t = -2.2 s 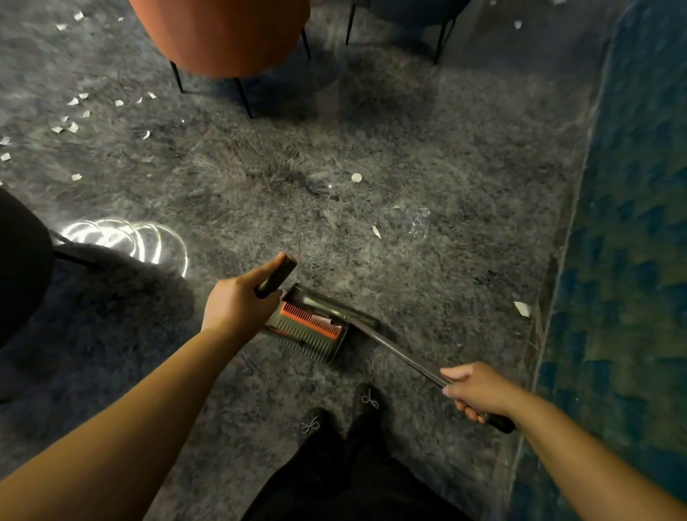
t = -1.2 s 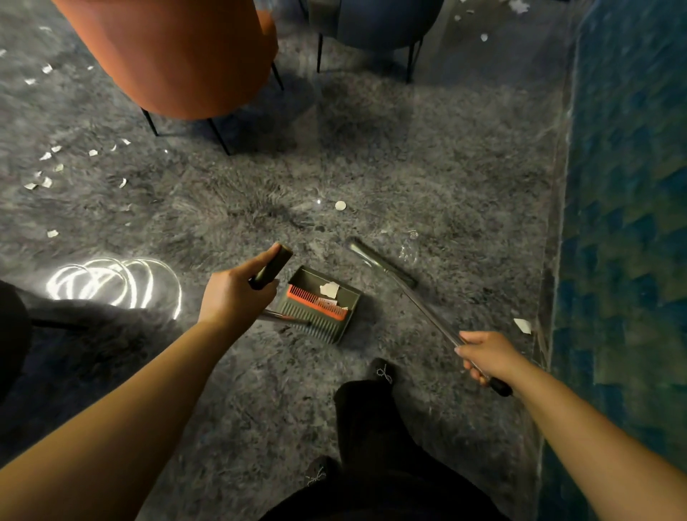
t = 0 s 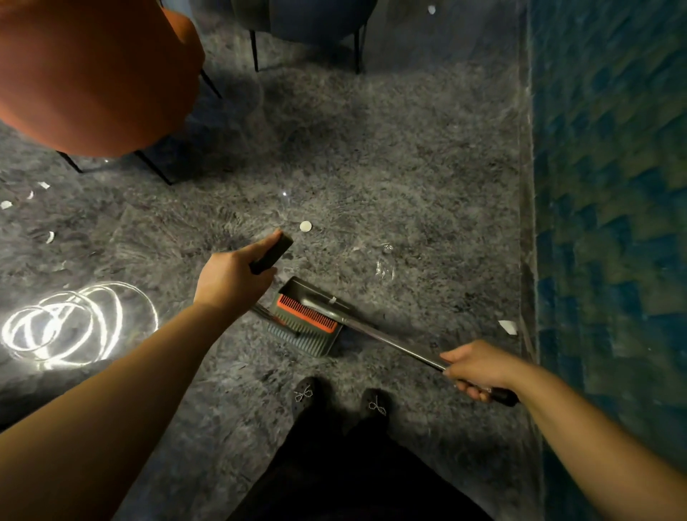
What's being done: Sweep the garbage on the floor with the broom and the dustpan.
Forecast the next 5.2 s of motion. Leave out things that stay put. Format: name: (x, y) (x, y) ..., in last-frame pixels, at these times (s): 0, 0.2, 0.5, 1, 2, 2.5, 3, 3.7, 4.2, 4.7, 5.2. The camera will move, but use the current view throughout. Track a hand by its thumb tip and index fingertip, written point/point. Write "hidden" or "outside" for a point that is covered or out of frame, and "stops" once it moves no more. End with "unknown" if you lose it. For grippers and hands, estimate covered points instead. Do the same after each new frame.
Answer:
broom with metal handle: (381, 336) (383, 337) (397, 321) (395, 336) (460, 247) (419, 258) (417, 256) (391, 219) (348, 193) (333, 190) (314, 208)
green dustpan with orange comb: (307, 319) (302, 314) (300, 298) (293, 292) (369, 232) (369, 222) (359, 227) (316, 199) (256, 192) (235, 177) (230, 173)
narrow white paper scrap: (333, 300) (331, 294) (328, 287) hidden hidden hidden hidden hidden hidden hidden hidden
left hand: (272, 267)/(271, 226) (268, 266)/(270, 227) (269, 261)/(270, 222) (268, 246)/(268, 207) (350, 187)/(359, 154) (353, 180)/(359, 146) (336, 190)/(342, 152) (261, 202)/(251, 162) (202, 193)/(185, 153) (199, 140)/(195, 105) (211, 118)/(211, 83)
right hand: (449, 374)/(437, 353) (453, 388)/(443, 365) (442, 373)/(434, 355) (448, 393)/(435, 382) (486, 287)/(487, 278) (455, 290)/(447, 289) (464, 287)/(457, 278) (438, 245)/(433, 235) (394, 215)/(392, 208) (358, 212)/(363, 208) (345, 223)/(345, 219)

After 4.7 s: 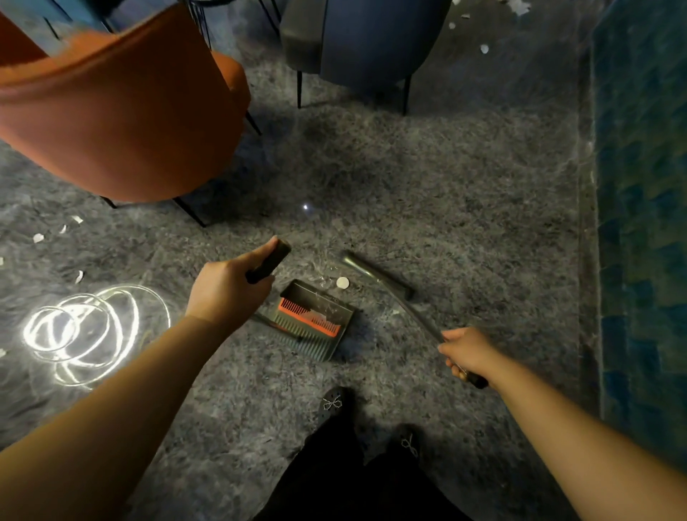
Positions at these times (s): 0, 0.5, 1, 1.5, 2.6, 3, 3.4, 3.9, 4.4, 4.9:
broom with metal handle: (408, 308) (386, 333) (391, 344) (460, 339) outside outside outside outside outside outside
green dustpan with orange comb: (309, 321) (303, 314) (306, 313) (364, 298) (677, 448) outside outside outside outside outside
white paper scrap: (567, 422) (567, 422) (567, 422) (567, 422) (567, 422) (567, 422) (567, 422) (567, 422) (558, 413) (550, 404)
left hand: (270, 275)/(269, 234) (284, 245)/(288, 203) (270, 281)/(272, 235) (333, 265)/(344, 221) (676, 391)/outside outside outside outside outside outside
right hand: (442, 347)/(442, 334) (429, 367)/(423, 350) (454, 387)/(439, 366) (516, 404)/(508, 379) outside outside outside outside outside outside

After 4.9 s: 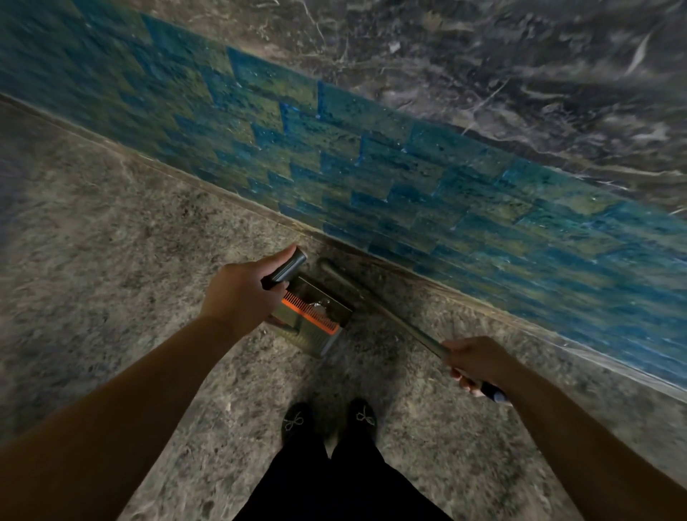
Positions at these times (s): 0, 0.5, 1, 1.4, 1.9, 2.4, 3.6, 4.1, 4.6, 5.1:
broom with metal handle: (397, 320) (400, 309) (389, 333) (401, 335) (408, 365) (457, 476) outside outside outside outside
green dustpan with orange comb: (310, 316) (305, 312) (300, 319) (299, 325) (304, 347) (362, 418) outside outside outside outside
left hand: (282, 280)/(289, 237) (284, 266)/(290, 226) (275, 275)/(284, 233) (275, 282)/(280, 239) (268, 311)/(277, 265) (341, 365)/(383, 332) outside outside outside outside
right hand: (448, 362)/(443, 362) (438, 342)/(437, 347) (446, 377)/(437, 360) (443, 375)/(436, 372) (453, 422)/(446, 401) outside outside outside outside outside

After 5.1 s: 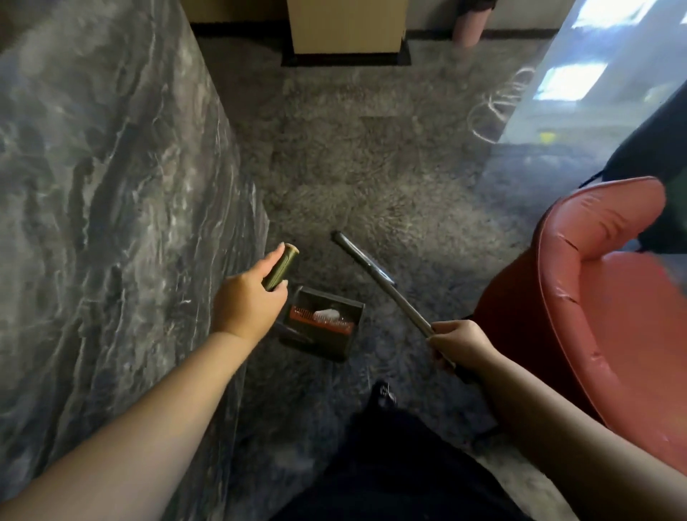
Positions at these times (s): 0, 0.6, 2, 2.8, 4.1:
broom with metal handle: (397, 298) (403, 140) outside outside outside
green dustpan with orange comb: (322, 323) (344, 134) outside outside outside
left hand: (286, 281)/(279, 242) (314, 104)/(309, 77) outside outside outside
right hand: (434, 347)/(428, 350) (429, 171)/(424, 170) (455, 6)/(453, 5) outside outside

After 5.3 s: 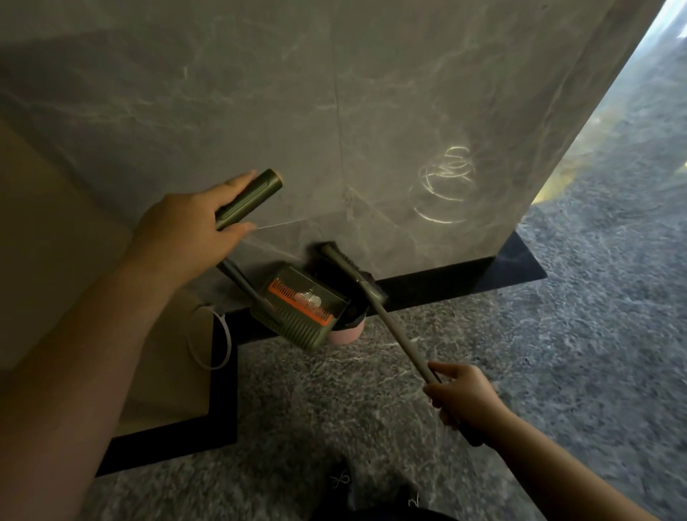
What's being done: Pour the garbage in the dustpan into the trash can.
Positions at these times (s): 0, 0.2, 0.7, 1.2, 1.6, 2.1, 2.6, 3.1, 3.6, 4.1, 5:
broom with metal handle: (386, 319) (393, 319) (405, 330) (407, 321) (407, 323) (405, 336) (433, 325) (466, 325) (499, 307) (494, 300) (527, 298)
green dustpan with orange comb: (299, 305) (314, 303) (323, 330) (323, 305) (329, 308) (333, 314) (377, 319) (429, 310) (462, 285) (455, 277) (474, 277)
round white cap: (315, 302) (328, 299) (340, 325) (339, 304) (347, 310) (349, 317) (393, 320) (442, 306) (474, 281) (469, 276) (490, 278)
left hand: (253, 222)/(249, 163) (278, 212)/(267, 158) (272, 203)/(262, 157) (300, 198)/(306, 146) (323, 229)/(343, 189) (352, 225)/(373, 186) (394, 253)/(401, 209) (435, 265)/(439, 220) (460, 240)/(482, 200) (465, 221)/(468, 188) (500, 229)/(503, 204)
right hand: (425, 388)/(428, 360) (433, 385)/(433, 358) (453, 400)/(447, 370) (448, 386)/(440, 357) (451, 392)/(441, 363) (448, 406)/(443, 373) (483, 384)/(471, 355) (526, 379)/(505, 351) (559, 345)/(530, 324) (552, 338)/(525, 318) (579, 334)/(550, 312)

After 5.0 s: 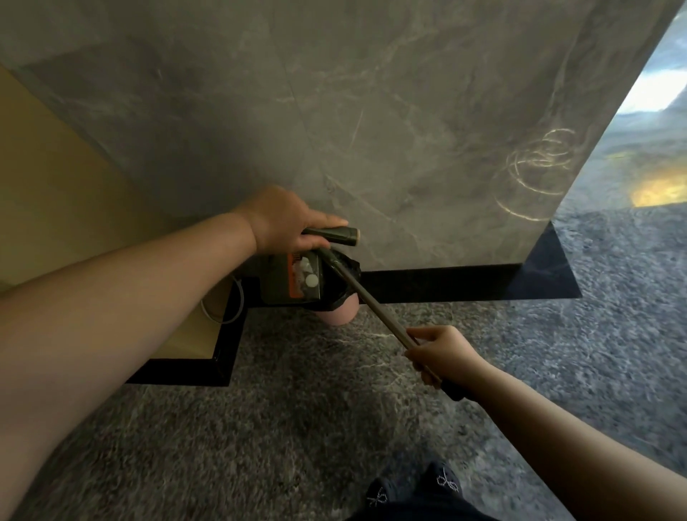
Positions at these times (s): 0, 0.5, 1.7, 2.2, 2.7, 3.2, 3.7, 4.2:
broom with metal handle: (376, 307) (380, 297) (385, 299) (387, 299) (386, 296) (398, 305) (390, 298) (397, 310)
green dustpan with orange comb: (291, 277) (299, 264) (303, 265) (305, 260) (304, 257) (311, 264) (312, 254) (313, 269)
left hand: (327, 236)/(347, 211) (320, 216)/(338, 187) (343, 228)/(367, 206) (337, 217)/(358, 194) (350, 220)/(374, 200) (353, 238)/(379, 223) (343, 210)/(368, 191) (362, 246)/(385, 231)
right hand: (409, 353)/(403, 327) (419, 348)/(414, 321) (421, 348)/(415, 322) (424, 350)/(418, 323) (419, 347)/(417, 321) (427, 350)/(424, 324) (422, 349)/(420, 323) (422, 352)/(418, 326)

